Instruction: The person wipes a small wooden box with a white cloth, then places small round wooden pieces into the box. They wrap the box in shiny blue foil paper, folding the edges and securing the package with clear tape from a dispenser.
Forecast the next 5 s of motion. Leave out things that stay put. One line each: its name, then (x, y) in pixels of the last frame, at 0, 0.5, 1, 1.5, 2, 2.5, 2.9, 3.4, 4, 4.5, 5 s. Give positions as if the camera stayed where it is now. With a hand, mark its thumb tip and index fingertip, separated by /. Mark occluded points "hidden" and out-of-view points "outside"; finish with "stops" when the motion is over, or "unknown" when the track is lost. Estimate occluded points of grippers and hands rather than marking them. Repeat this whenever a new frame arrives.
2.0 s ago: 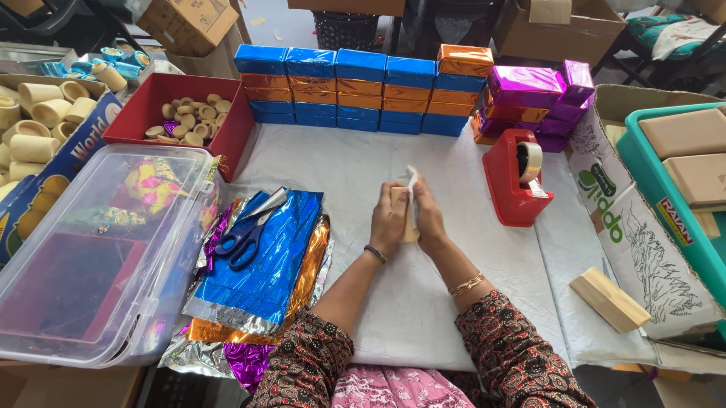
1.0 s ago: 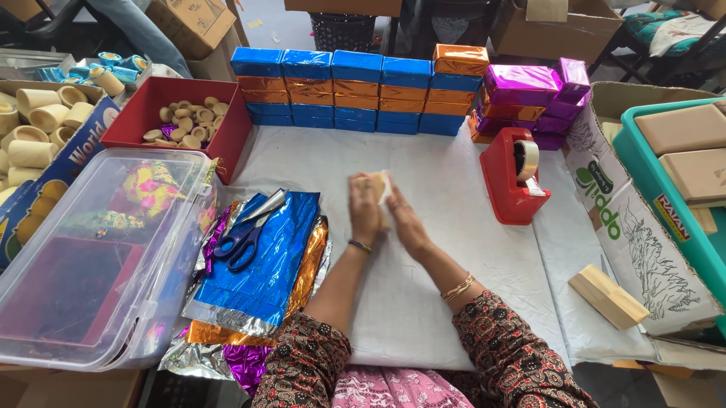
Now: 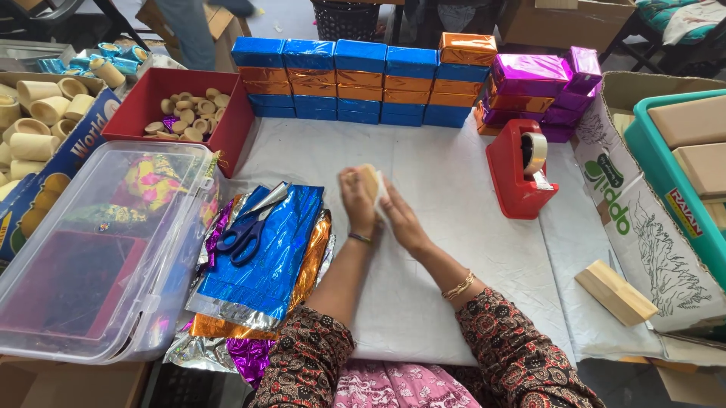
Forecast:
small wooden box with swivel lid: (368, 187) (420, 210) (389, 190) (375, 181) (359, 177) (365, 177) (399, 200) (410, 208) (401, 200) (407, 204) (372, 176)
white cloth: (380, 193) (433, 167) (399, 166) (390, 177) (375, 186) (379, 185) (406, 170) (424, 168) (409, 165) (413, 167) (394, 194)
left hand: (356, 172)/(357, 170) (424, 207)/(414, 184) (386, 174)/(385, 172) (369, 171)/(373, 171) (345, 170)/(354, 166) (354, 168)/(360, 167) (395, 179)/(395, 181) (408, 185)/(408, 184) (396, 181)/(398, 180) (401, 183)/(402, 180) (385, 180)/(359, 168)
right hand: (387, 196)/(385, 174) (439, 168)/(432, 160) (400, 185)/(402, 158) (390, 192)/(394, 165) (379, 201)/(380, 171) (381, 200)/(387, 171) (410, 182)/(412, 159) (426, 173)/(429, 154) (419, 176)/(419, 158) (418, 176)/(419, 158) (396, 183)/(380, 182)

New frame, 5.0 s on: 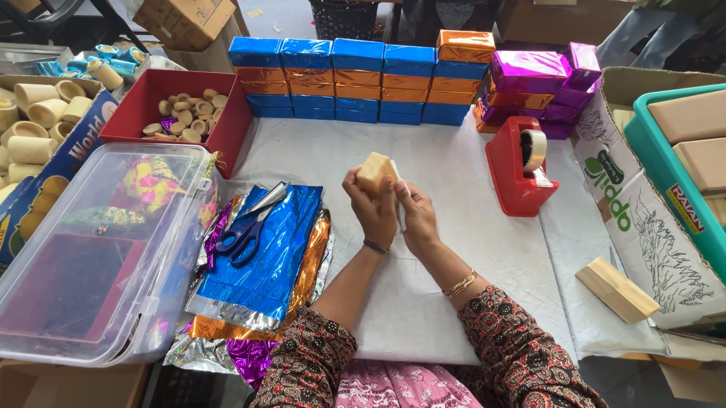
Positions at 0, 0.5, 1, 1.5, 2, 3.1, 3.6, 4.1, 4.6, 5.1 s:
small wooden box with swivel lid: (375, 175) (414, 184) (383, 174) (367, 174) (369, 176) (420, 206) (421, 206) (414, 203) (409, 198) (416, 202)
white cloth: (398, 193) (438, 160) (399, 169) (380, 173) (381, 173) (432, 168) (450, 168) (416, 166) (415, 160) (420, 158)
left hand: (389, 179)/(363, 167) (420, 199)/(406, 174) (384, 171)/(372, 156) (363, 170)/(360, 159) (367, 167)/(374, 165) (425, 191)/(429, 188) (425, 194)/(416, 176) (405, 181)/(417, 170) (404, 180)/(413, 168) (412, 182)/(419, 172)
right hand: (400, 182)/(384, 181) (444, 166)/(440, 160) (409, 184)/(401, 168) (392, 193)/(394, 164) (391, 194)/(394, 164) (439, 167)/(425, 173) (449, 161)/(445, 172) (428, 172)/(423, 149) (427, 172)/(429, 145) (432, 167)/(428, 143)

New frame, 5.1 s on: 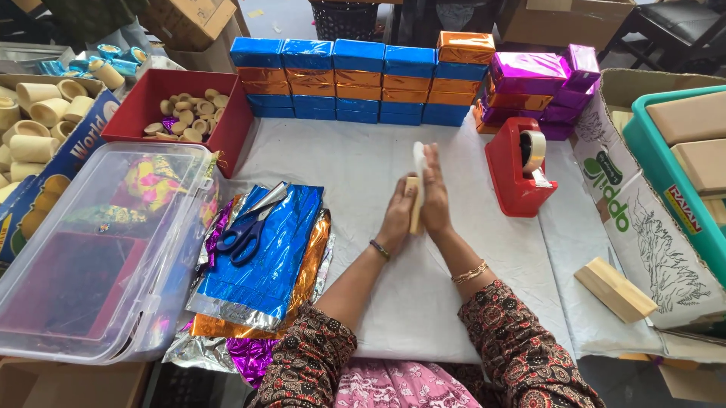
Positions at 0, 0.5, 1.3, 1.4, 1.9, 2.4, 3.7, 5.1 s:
small wooden box with swivel lid: (415, 204) (405, 204) (373, 179) (372, 178) (374, 178) (372, 178) (403, 197) (379, 185)
white cloth: (419, 161) (409, 163) (383, 176) (381, 178) (383, 182) (381, 183) (412, 165) (397, 180)
left hand: (410, 185)/(418, 174) (391, 181)/(401, 166) (355, 174)/(376, 159) (354, 173)/(372, 158) (357, 173)/(375, 162) (354, 171)/(372, 160) (411, 187)/(409, 182) (384, 173)/(382, 178)
right hand: (431, 169)/(427, 145) (411, 174)/(419, 147) (383, 203)/(391, 169) (381, 202)/(390, 171) (382, 202)/(391, 175) (380, 204)/(387, 175) (416, 180)/(410, 173) (404, 188)/(398, 171)

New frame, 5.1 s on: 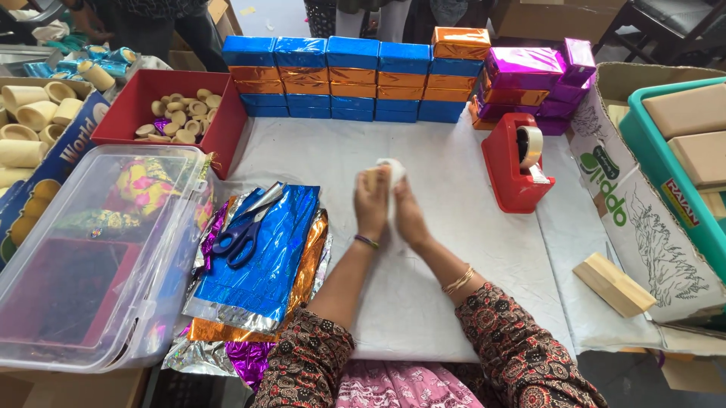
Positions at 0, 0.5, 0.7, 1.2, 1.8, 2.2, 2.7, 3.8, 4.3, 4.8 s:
small wooden box with swivel lid: (375, 181) (402, 197) (360, 178) (392, 186) (401, 199) (383, 173) (406, 193) (374, 175) (411, 159) (364, 187)
white cloth: (394, 176) (415, 166) (376, 189) (403, 165) (404, 170) (397, 180) (412, 164) (384, 194) (430, 201) (411, 208)
left hand: (381, 170)/(379, 175) (408, 180)/(400, 183) (352, 161)/(354, 166) (391, 171)/(389, 175) (394, 174)/(398, 176) (383, 171)/(381, 172) (409, 182)/(410, 181) (367, 163)/(369, 150) (388, 173)/(359, 146) (390, 176)/(378, 155)
right hand: (401, 184)/(395, 167) (425, 169)/(419, 151) (377, 198)/(379, 171) (411, 175)/(408, 155) (422, 175)/(399, 178) (400, 186)/(385, 176) (423, 171)/(420, 150) (385, 191)/(385, 171) (445, 160)/(418, 163) (403, 181)/(390, 187)

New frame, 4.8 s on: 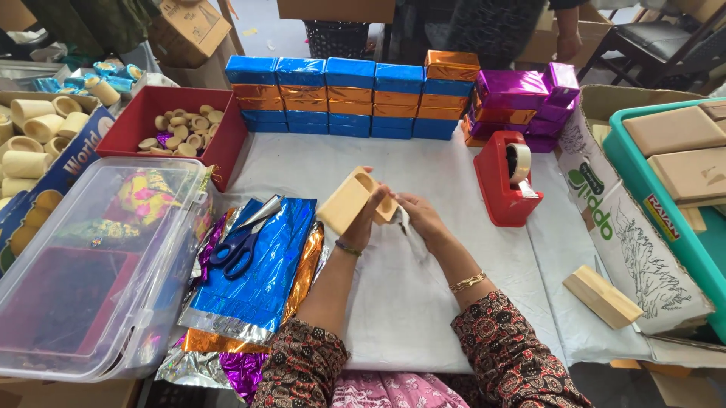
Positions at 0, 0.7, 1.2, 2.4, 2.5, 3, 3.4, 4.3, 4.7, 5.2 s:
small wooden box with swivel lid: (358, 201) (356, 188) (391, 210) (402, 201) (386, 193) (393, 195) (374, 192) (404, 199) (398, 192) (370, 181)
white cloth: (404, 221) (378, 215) hidden (400, 186) (402, 198) (407, 197) (398, 187) hidden hidden (389, 211)
left hand: (383, 189)/(371, 169) (367, 181)/(369, 185) (406, 212)/(384, 183) (425, 215)/(395, 184) (410, 201)/(392, 186) (416, 205)/(391, 185) (378, 182)/(387, 187) (423, 212)/(396, 186) (418, 202)/(396, 190) (385, 185)/(372, 179)
right hand: (395, 195)/(384, 200) (381, 225)/(375, 217) (385, 218)/(381, 221) (404, 209)/(397, 205) (402, 210)/(396, 202) (403, 203)/(397, 195) (407, 200)/(405, 190) (403, 206)/(397, 204) (400, 204)/(396, 200) (384, 222)/(380, 214)

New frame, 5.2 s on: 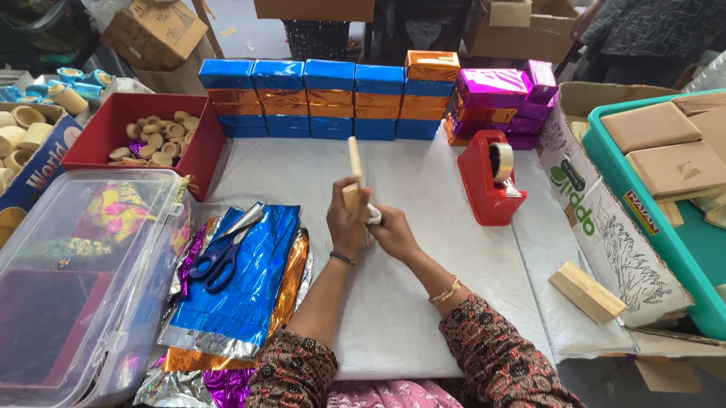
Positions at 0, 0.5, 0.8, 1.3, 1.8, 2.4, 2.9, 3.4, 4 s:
small wooden box with swivel lid: (353, 185) (349, 185) (351, 197) (365, 198) (337, 191) (366, 199) (362, 198) (361, 209) (357, 208)
white cloth: (373, 214) (365, 219) (374, 209) (380, 200) (385, 192) (380, 200) (412, 189) (408, 182) (408, 182)
left hand: (368, 189)/(354, 182) (358, 186)/(353, 178) (359, 190)/(347, 183) (382, 201)/(364, 197) (349, 183)/(336, 182) (389, 200)/(363, 183) (352, 189)/(346, 184) (317, 105)/(279, 88) (188, 137)/(189, 141)
right hand: (369, 225)/(364, 218) (370, 229)/(358, 216) (375, 211)/(368, 209) (373, 212)/(368, 207) (379, 203)/(379, 194) (374, 212)/(368, 212) (404, 193)/(417, 184) (371, 233)/(374, 200) (365, 235)/(370, 201)

